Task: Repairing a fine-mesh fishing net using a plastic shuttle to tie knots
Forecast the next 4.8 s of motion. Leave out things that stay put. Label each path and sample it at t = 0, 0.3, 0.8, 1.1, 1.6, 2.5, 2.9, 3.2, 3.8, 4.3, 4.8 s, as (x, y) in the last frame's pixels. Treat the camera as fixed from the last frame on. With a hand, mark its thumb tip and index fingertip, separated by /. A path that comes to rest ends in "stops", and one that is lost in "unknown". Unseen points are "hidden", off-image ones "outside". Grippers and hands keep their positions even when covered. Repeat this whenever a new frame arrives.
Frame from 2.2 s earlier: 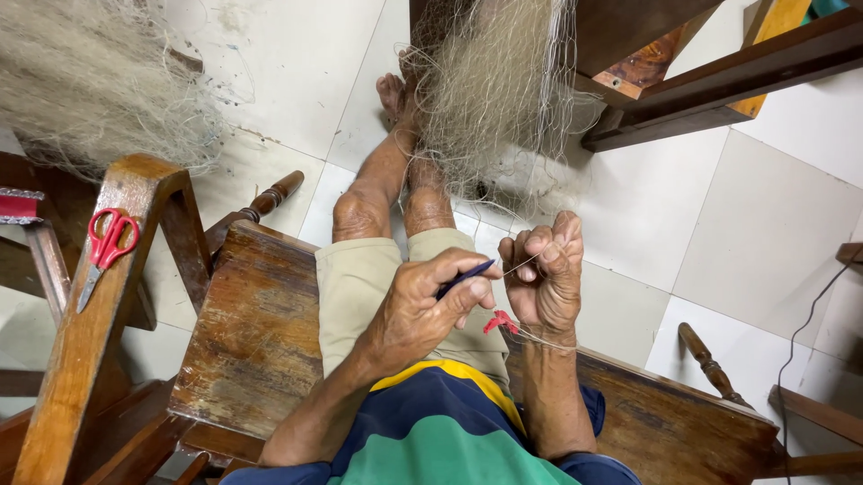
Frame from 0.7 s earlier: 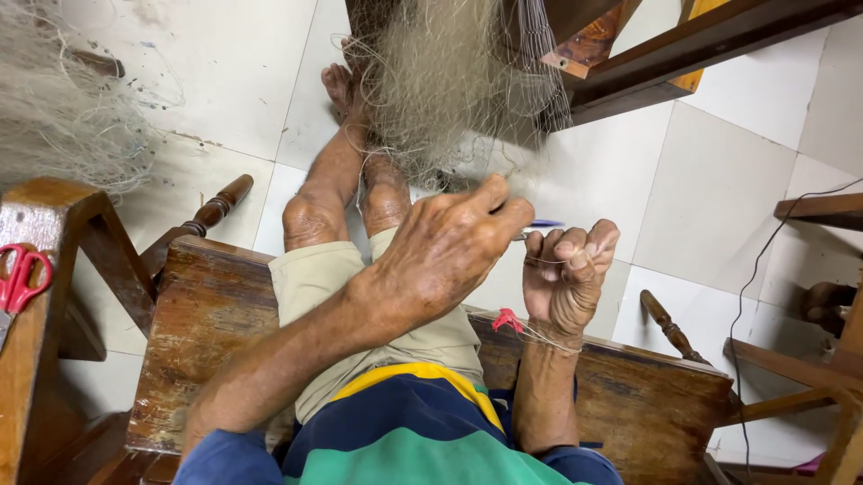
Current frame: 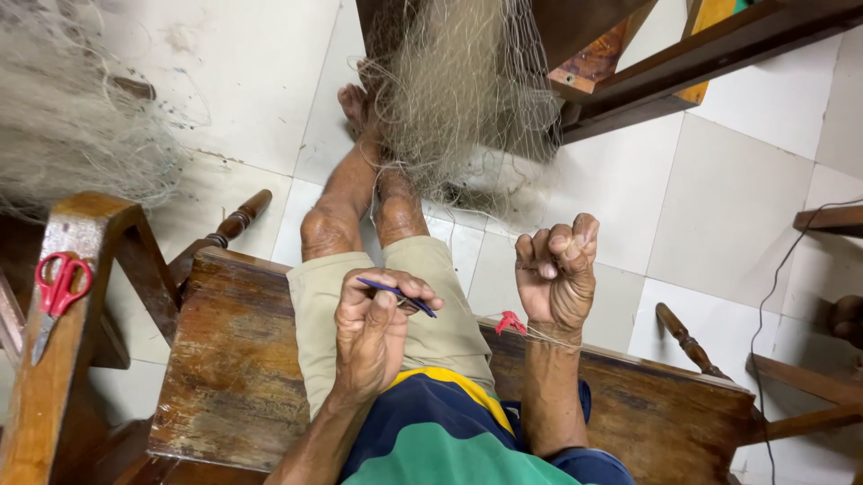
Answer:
blue plastic netting shuttle: (396, 294) (341, 247) (402, 207) (534, 233) (544, 244) (545, 263) (549, 264) (555, 275) (591, 351) (514, 321) (481, 313)
left hand: (386, 293)/(392, 286) (316, 243)/(319, 236) (402, 222)/(405, 200) (508, 221)/(522, 225) (534, 227)/(532, 228) (537, 252)/(536, 250) (531, 251)/(546, 245) (559, 276)/(581, 257) (613, 390)/(639, 390) (515, 326)/(522, 315) (479, 284)/(486, 275)
right hand: (566, 241)/(584, 244) (558, 240)/(575, 240) (566, 242)/(585, 242) (566, 251)/(589, 257) (579, 259)/(602, 259) (573, 264)/(589, 260) (569, 262)/(586, 261) (558, 260)/(579, 261) (524, 255)/(549, 257) (518, 257)/(542, 258) (506, 256)/(534, 262)

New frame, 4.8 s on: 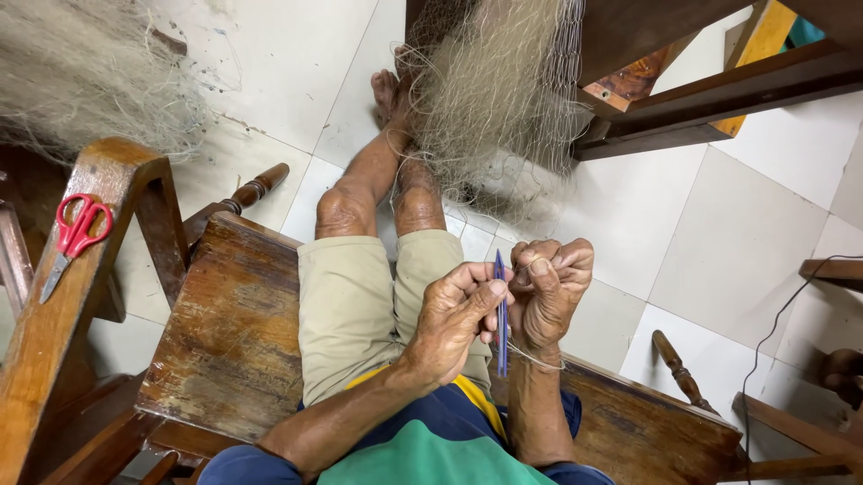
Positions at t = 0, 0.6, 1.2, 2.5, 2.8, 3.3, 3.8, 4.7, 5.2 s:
blue plastic netting shuttle: (500, 313) (492, 288) (559, 221) hidden hidden hidden (600, 484) (484, 280) (573, 265)
left hand: (503, 283)/(510, 276) (500, 277)/(489, 242) (561, 238)/(568, 216) outside outside/(849, 208) outside/(844, 298) outside (488, 258)/(496, 252) (547, 231)/(570, 244)
right hand: (534, 258)/(561, 269) (530, 258)/(557, 269) (530, 267)/(552, 272) (507, 266)/(528, 282) (508, 263)/(527, 266) (513, 246)/(531, 254) (553, 267)/(571, 264) (575, 292)/(588, 282) (588, 300)/(604, 289)

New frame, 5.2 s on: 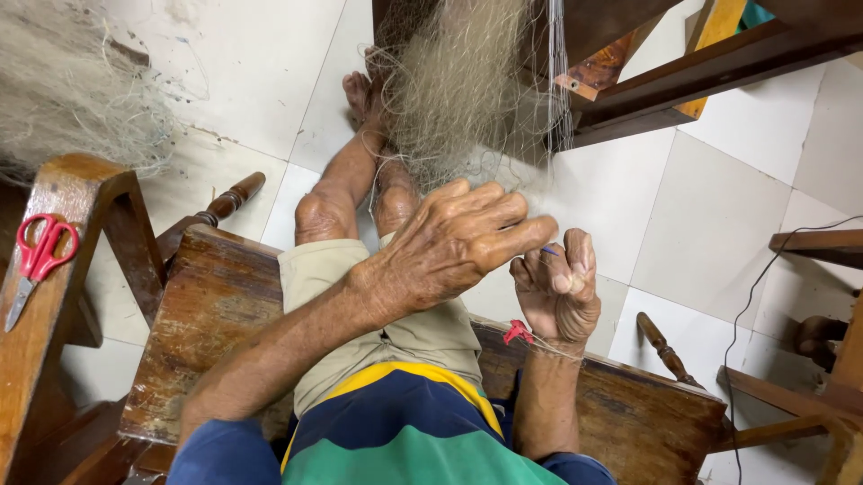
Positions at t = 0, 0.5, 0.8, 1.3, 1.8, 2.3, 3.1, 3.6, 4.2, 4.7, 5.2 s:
blue plastic netting shuttle: (546, 249) (520, 259) (481, 345) (492, 321) (490, 255) (511, 242) (537, 265) (480, 337) (513, 412) (514, 390) (472, 338)
left hand: (519, 217)/(541, 229) (499, 263)/(518, 240) (495, 353)/(508, 341) (502, 323)/(509, 316) (486, 250)/(496, 247) (520, 237)/(521, 246) (524, 237)/(517, 249) (479, 335)/(491, 336) (521, 419)/(526, 422) (521, 395)/(527, 396) (486, 350)/(492, 342)
right hand: (565, 283)/(580, 272) (574, 276)/(592, 263) (551, 262)/(573, 264) (538, 264)/(557, 262) (553, 282)/(562, 273) (562, 291)/(573, 276) (564, 293)/(584, 280) (567, 268)/(588, 261) (540, 257)/(558, 259) (525, 259)/(544, 262) (539, 264)/(560, 267)

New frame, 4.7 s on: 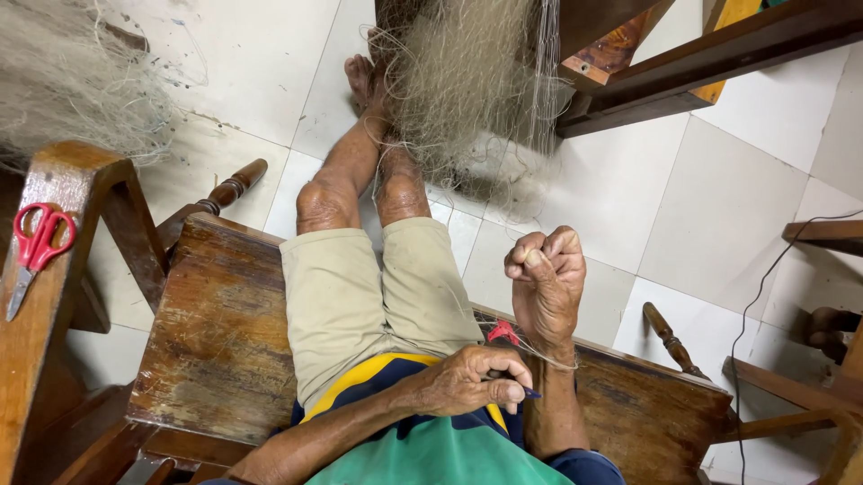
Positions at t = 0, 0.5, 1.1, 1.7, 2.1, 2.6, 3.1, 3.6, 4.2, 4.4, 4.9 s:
blue plastic netting shuttle: (515, 385) (473, 332) (524, 231) (535, 252) (543, 265) (556, 278) (566, 297) (551, 322) (562, 394) hidden hidden
fine-mesh fishing net: (469, 78) (471, 79) (477, 74) (484, 75) (485, 73) (492, 66) (487, 60) (469, 70) (460, 78) stops
left hand: (523, 390)/(528, 391) (487, 344)/(494, 336) (529, 239)/(533, 240) (533, 234)/(530, 250) (537, 238)/(537, 253) (538, 264)/(558, 256) (545, 276)/(568, 275) (566, 344)/(595, 367) (601, 427)/(603, 441) (614, 473)/(612, 469) outside
right hand: (529, 253)/(549, 255) (543, 258)/(565, 260) (559, 272)/(584, 276) (566, 276)/(586, 281) (565, 277)/(584, 278) (568, 283)/(580, 272) (561, 273)/(576, 267) (536, 269)/(554, 265) (516, 262)/(537, 261) stops

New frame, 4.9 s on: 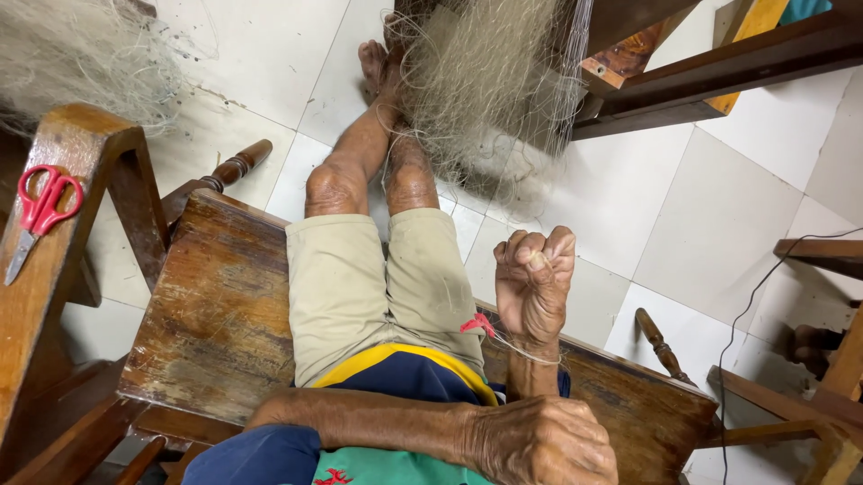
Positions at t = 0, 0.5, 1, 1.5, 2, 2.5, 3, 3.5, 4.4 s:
blue plastic netting shuttle: hidden hidden hidden hidden hidden hidden hidden (535, 481) (513, 440)
left hand: outside outside outside outside outside outside outside outside/(552, 484) (524, 457)/(536, 447)
right hand: (529, 258)/(549, 259) (527, 261)/(548, 262) (530, 261)/(549, 263) (542, 264)/(560, 264) (558, 264)/(569, 260) (543, 263)/(560, 251) (540, 259)/(560, 243) (543, 253)/(540, 234) (497, 221)/(511, 202)

